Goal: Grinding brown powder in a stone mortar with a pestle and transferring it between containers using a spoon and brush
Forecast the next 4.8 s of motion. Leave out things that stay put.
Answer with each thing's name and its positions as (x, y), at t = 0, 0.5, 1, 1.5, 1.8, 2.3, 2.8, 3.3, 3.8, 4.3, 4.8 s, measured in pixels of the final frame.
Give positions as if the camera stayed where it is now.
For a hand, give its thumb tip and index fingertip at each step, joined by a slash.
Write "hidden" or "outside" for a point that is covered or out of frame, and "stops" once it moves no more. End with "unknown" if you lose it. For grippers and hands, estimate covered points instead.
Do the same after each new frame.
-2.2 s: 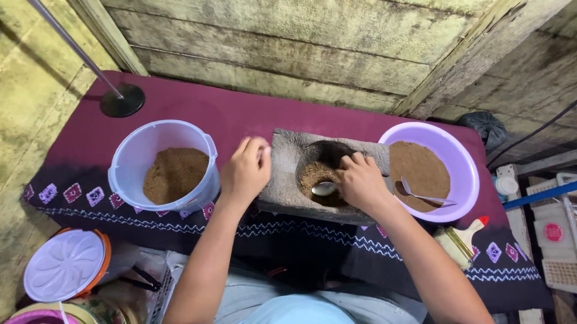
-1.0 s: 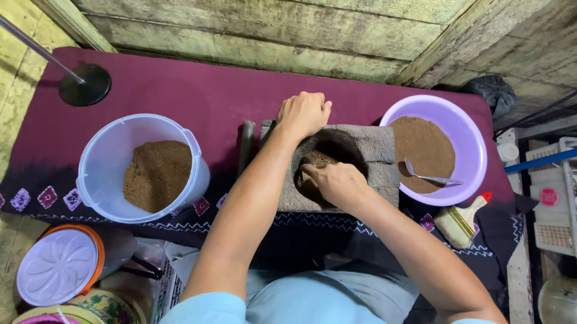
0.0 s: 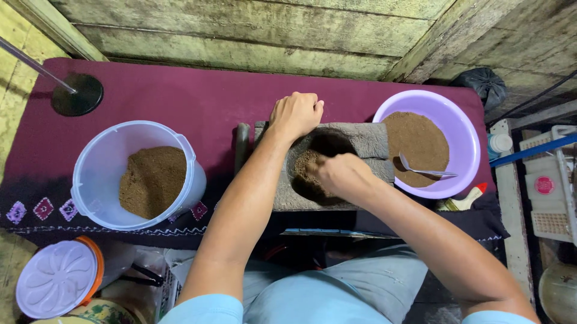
metal spoon: (330, 172) (339, 169) (318, 183) hidden hidden hidden hidden hidden hidden (340, 170) (342, 173)
left hand: (321, 105)/(312, 115) (321, 107)/(311, 117) (320, 106)/(310, 116) (319, 107)/(313, 116) (319, 106)/(313, 114) (313, 103)/(310, 110) (337, 133)/(325, 125) (336, 134)/(320, 131) stops
right hand: (318, 168)/(328, 177) (305, 171)/(312, 165) (312, 182)/(329, 188) (322, 163)/(328, 164) (335, 158)/(326, 147) (344, 172)/(344, 168) (338, 161)/(338, 153) (344, 170)/(345, 177) (335, 171)/(334, 177) (318, 161)/(319, 156) (311, 184)/(321, 184)

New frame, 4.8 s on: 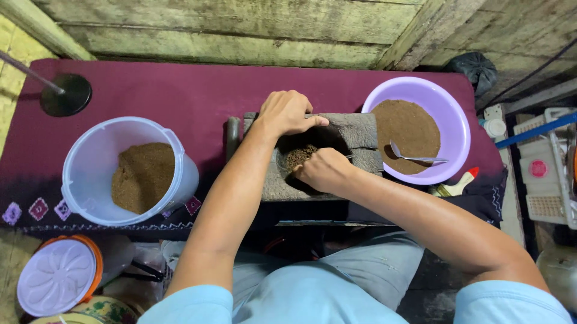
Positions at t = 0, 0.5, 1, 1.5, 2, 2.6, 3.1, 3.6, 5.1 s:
metal spoon: (332, 162) (328, 155) (328, 166) (330, 162) (331, 158) (329, 153) (332, 149) (338, 147) hidden
left hand: (323, 122)/(305, 122) (316, 97)/(301, 117) (317, 101)/(304, 115) (318, 104)/(300, 122) (318, 106)/(301, 122) (315, 106)/(301, 122) (314, 107)/(302, 121) (316, 105)/(303, 121) (323, 119)/(312, 118)
right hand: (302, 174)/(312, 174) (303, 159)/(300, 153) (307, 179)/(315, 172) (316, 166)/(327, 174) (306, 171)/(314, 173) (308, 171)/(317, 176) (310, 170)/(322, 173) (316, 168)/(330, 171) (323, 142)/(332, 134)

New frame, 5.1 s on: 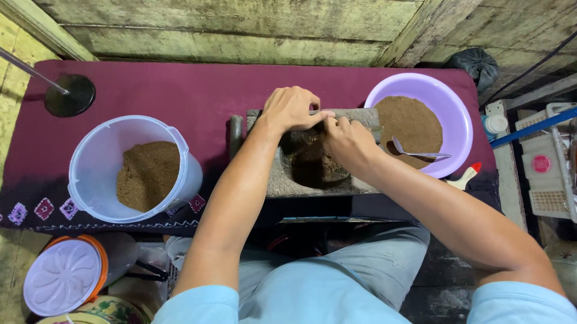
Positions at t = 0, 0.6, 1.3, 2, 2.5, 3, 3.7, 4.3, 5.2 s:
metal spoon: hidden (349, 148) (359, 142) (354, 150) (335, 144) (352, 143) hidden hidden (312, 160)
right hand: (326, 137)/(335, 130) (331, 152)/(333, 160) (333, 145)/(340, 155) (325, 162)/(336, 169) (341, 147)/(327, 140) (334, 131)/(333, 131) (318, 139)/(316, 134) (316, 144)/(313, 137) (308, 163)/(320, 169)

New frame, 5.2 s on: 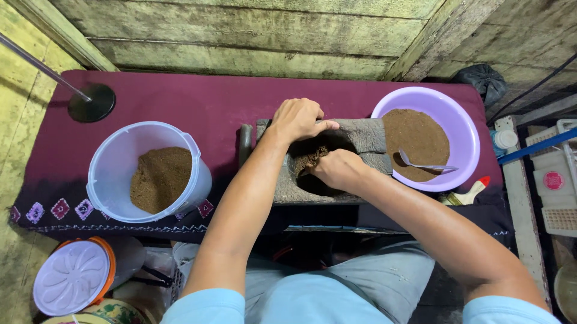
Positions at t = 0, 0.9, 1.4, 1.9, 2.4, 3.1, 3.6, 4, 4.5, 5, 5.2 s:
metal spoon: (317, 168) hidden hidden hidden hidden (343, 162) (331, 166) (335, 162) (340, 158) (336, 165) hidden
right hand: (314, 171)/(326, 177) (329, 150)/(327, 146) (328, 154)/(328, 150) (324, 154)/(320, 146) (334, 155)/(336, 154) (321, 158)/(323, 151) (325, 167)/(335, 172) (325, 167)/(338, 176) (315, 160)/(313, 153) (312, 173)/(323, 177) (313, 175)/(328, 179)

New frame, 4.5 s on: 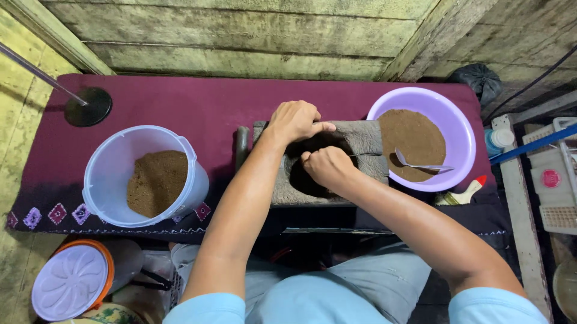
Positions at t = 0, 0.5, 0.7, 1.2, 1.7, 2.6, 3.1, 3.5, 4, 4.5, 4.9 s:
metal spoon: (337, 158) (333, 166) hidden hidden hidden (340, 163) (339, 165) (349, 155) (358, 170) (344, 178) (337, 184)
right hand: (312, 161)/(310, 154) (309, 174)/(320, 178) (310, 177)/(326, 180) (321, 153)/(322, 155) (331, 165)/(339, 169) (312, 178)/(321, 181) (312, 172)/(309, 165) (320, 154)/(321, 151) (345, 172)/(352, 179) (341, 162)/(352, 169) (338, 170)/(352, 178)

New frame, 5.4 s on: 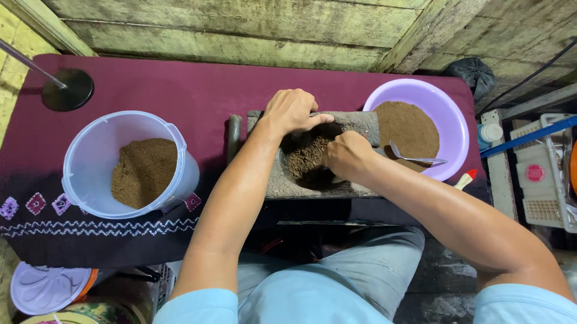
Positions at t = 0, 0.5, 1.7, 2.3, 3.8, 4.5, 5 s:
metal spoon: (341, 175) (330, 138) (353, 132) (341, 142) hidden (330, 144) (318, 140)
left hand: (328, 119)/(311, 119) (327, 119)/(310, 120) (332, 101)/(331, 110) (317, 93)/(312, 100) (317, 97)/(309, 105) (316, 95)/(307, 103) (302, 87)/(300, 92)
right hand: (337, 156)/(347, 166) (337, 131)/(338, 130) (360, 146)/(349, 136) (359, 150)/(355, 148) (332, 149)/(332, 154) (344, 151)/(346, 141) (403, 116)/(409, 100)

